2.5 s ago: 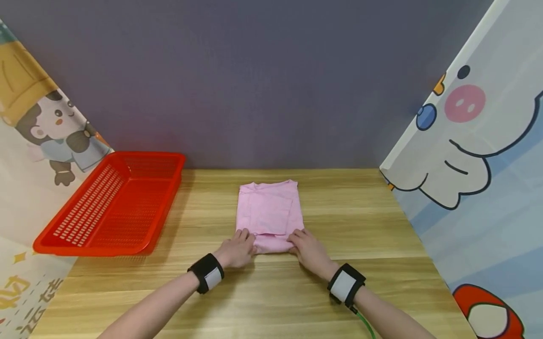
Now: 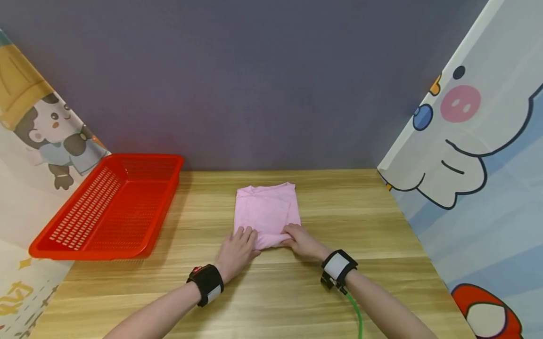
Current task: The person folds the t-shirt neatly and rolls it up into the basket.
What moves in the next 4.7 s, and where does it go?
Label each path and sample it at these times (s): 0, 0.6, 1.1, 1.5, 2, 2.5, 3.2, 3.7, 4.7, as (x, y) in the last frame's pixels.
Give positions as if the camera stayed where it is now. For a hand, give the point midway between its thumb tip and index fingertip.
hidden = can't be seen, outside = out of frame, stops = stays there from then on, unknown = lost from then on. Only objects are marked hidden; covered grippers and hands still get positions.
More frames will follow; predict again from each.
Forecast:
left hand: (258, 244) (256, 248) (258, 245) (258, 243) (260, 240) (259, 239) (259, 237) (256, 237) (258, 232)
right hand: (283, 243) (284, 246) (281, 246) (280, 245) (281, 240) (280, 239) (279, 237) (280, 234) (279, 230)

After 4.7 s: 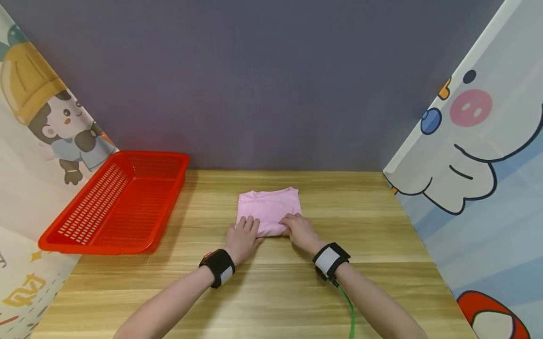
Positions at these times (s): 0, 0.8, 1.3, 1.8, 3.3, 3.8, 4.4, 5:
left hand: (262, 232) (260, 231) (260, 229) (262, 226) (261, 218) (261, 216) (261, 214) (260, 218)
right hand: (283, 230) (282, 226) (278, 225) (279, 222) (281, 214) (279, 212) (278, 215) (278, 217)

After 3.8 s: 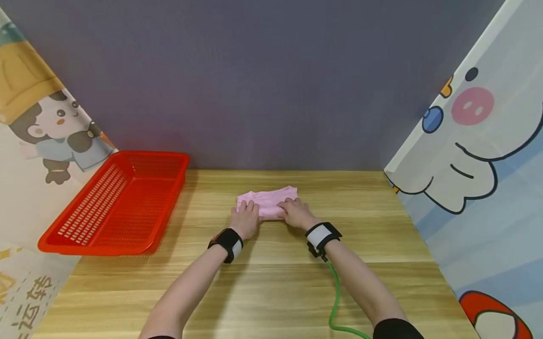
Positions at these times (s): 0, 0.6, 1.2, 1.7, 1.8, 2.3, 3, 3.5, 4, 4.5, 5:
pink t-shirt: (267, 204) (267, 206) (267, 210) (267, 209) (267, 210) (267, 212) stops

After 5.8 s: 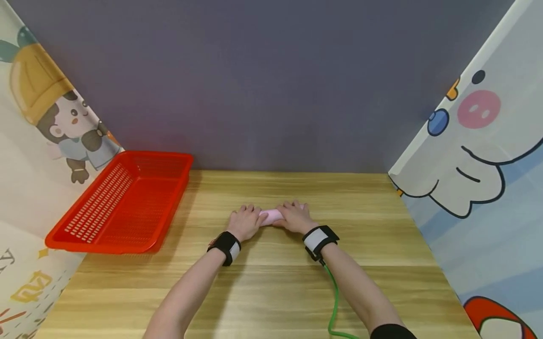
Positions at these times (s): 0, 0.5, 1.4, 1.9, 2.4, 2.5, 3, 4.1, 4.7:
pink t-shirt: (271, 218) (273, 218) (272, 223) (273, 227) (275, 230) (275, 230) (274, 230) (255, 216) (230, 200)
left hand: (265, 215) (264, 217) (265, 226) (265, 233) (269, 236) (270, 237) (276, 237) (253, 214) (229, 194)
right hand: (276, 218) (277, 219) (280, 210) (292, 204) (295, 203) (295, 202) (293, 203) (266, 185) (242, 175)

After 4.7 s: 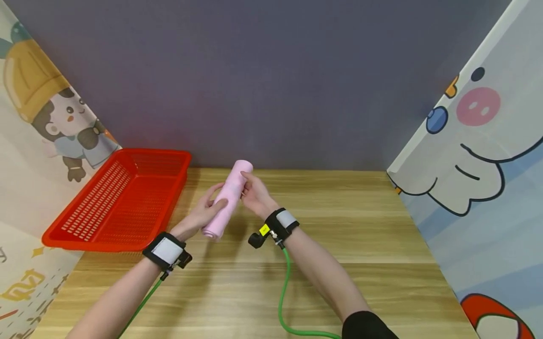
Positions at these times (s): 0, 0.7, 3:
pink t-shirt: (228, 199) (192, 178) hidden
left hand: (226, 193) (189, 170) unknown
right hand: (240, 173) (214, 164) unknown

